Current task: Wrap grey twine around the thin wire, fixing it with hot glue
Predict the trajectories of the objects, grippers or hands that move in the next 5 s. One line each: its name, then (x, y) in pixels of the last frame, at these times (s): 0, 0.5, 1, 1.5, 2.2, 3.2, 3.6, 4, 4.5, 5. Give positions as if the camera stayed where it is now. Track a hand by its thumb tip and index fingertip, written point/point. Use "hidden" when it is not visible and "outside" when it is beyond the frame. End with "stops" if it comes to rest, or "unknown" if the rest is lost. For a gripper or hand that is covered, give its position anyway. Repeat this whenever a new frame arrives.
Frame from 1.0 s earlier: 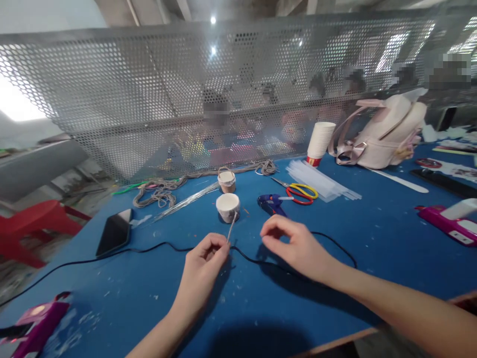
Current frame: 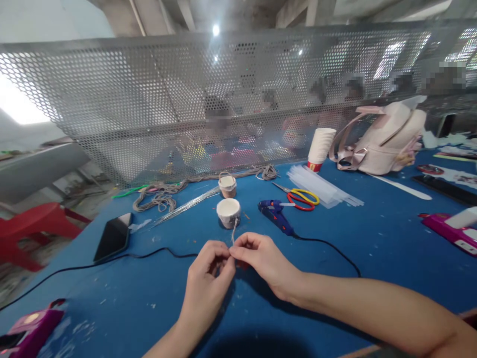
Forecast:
left hand: (232, 256)/(233, 264) (229, 251)/(225, 251) (230, 250)/(223, 252) (228, 249)/(223, 256) (226, 248)/(224, 261) (226, 249)/(223, 262) (225, 248)/(223, 259) (227, 247)/(225, 259) (228, 245)/(227, 264) (229, 246)/(227, 263)

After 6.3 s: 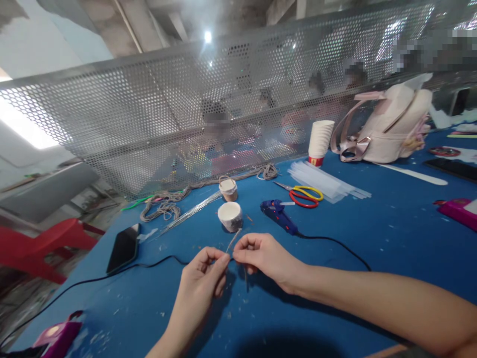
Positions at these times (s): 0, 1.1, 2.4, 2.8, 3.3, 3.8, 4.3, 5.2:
blue hot glue gun: (275, 211) (275, 211) (275, 211) (275, 211) (274, 210) (272, 249) (268, 258) (268, 254)
thin wire wrapped with grey twine: (228, 249) (228, 249) (227, 252) (219, 244) (222, 246) (224, 246) (228, 247) (229, 246)
right hand: (233, 258)/(237, 258) (230, 264)/(235, 264) (228, 290)/(228, 293) (275, 240)/(284, 249) (280, 220)/(277, 220) (275, 267)/(275, 269) (272, 274)/(277, 276) (270, 269)/(281, 274)

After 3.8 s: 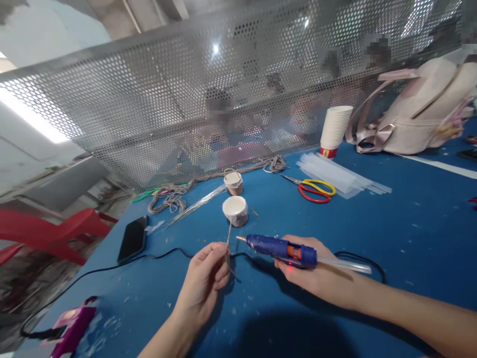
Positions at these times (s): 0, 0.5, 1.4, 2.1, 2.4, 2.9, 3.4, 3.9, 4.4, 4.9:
blue hot glue gun: (279, 250) (274, 258) (275, 254) (276, 254) (275, 258) (275, 257) (277, 255) (276, 260) (287, 266) (278, 225)
right hand: (281, 267)/(282, 269) (279, 274)/(284, 276) (277, 269)/(288, 274) (275, 266)/(287, 274) (275, 270)/(287, 278) (275, 269)/(288, 276) (276, 267)/(289, 275) (275, 270)/(289, 276) (283, 277)/(292, 279) (295, 228)/(284, 226)

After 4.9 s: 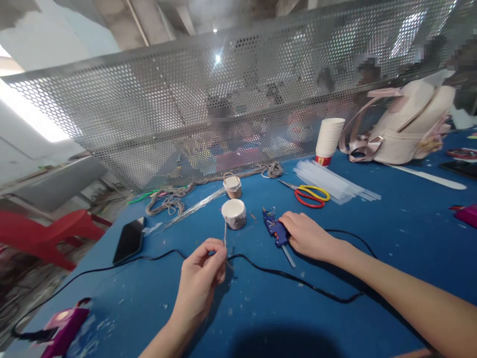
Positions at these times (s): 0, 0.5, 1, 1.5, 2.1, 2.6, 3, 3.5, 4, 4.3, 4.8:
blue hot glue gun: (275, 228) (276, 229) (279, 207) (279, 210) (276, 212) stops
left hand: (225, 247)/(224, 258) (231, 253)/(231, 267) (231, 251)/(230, 264) (231, 250)/(228, 261) (235, 253)/(234, 266) (233, 257)/(231, 261) (232, 255)/(228, 260) (232, 253)/(224, 257) (232, 252)/(226, 263) stops
right hand: (292, 231)/(281, 229) (292, 237)/(279, 229) (284, 217)/(275, 215) (289, 220)/(290, 217) (228, 271)/(234, 263) (240, 256)/(242, 257) (242, 250)/(246, 255) (243, 251)/(247, 255) (242, 253)/(245, 258) stops

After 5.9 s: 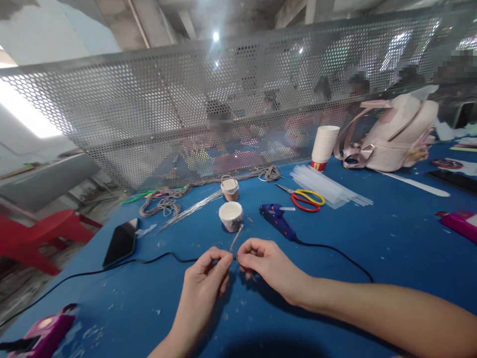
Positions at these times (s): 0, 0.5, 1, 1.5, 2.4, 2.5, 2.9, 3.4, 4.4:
right hand: (238, 258)/(239, 263) (236, 259)/(239, 265) (237, 258)/(239, 265) (235, 261)/(238, 267) (231, 263)/(236, 273) (231, 263)/(236, 273) (229, 262)/(235, 272) (235, 256)/(239, 266) (231, 263)/(237, 275)

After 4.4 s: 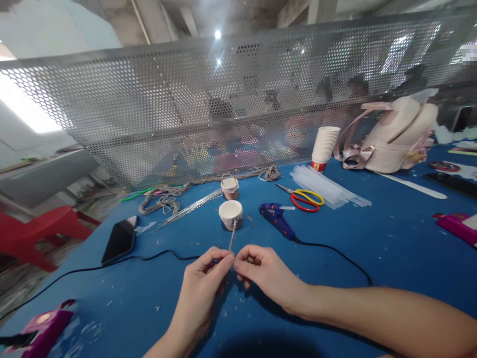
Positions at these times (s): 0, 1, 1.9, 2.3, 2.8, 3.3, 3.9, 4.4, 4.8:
blue hot glue gun: (274, 215) (274, 213) (281, 240) (281, 251) (278, 256) (276, 264) (262, 281) stops
thin wire wrapped with grey twine: (230, 247) (224, 241) (226, 246) (227, 247) (226, 246) (222, 241) (224, 245) stops
left hand: (236, 255)/(233, 262) (228, 247)/(227, 255) (229, 250)/(223, 255) (224, 246)/(227, 259) (225, 244)/(225, 260) (222, 244)/(221, 251) (221, 251)/(226, 252) stops
right hand: (230, 261)/(236, 272) (278, 224)/(276, 221) (282, 260)/(276, 246) (277, 269)/(271, 264) (275, 270)/(272, 270) (277, 277)/(272, 276) (267, 289)/(262, 285) (271, 289)/(265, 285) (272, 287)/(266, 285)

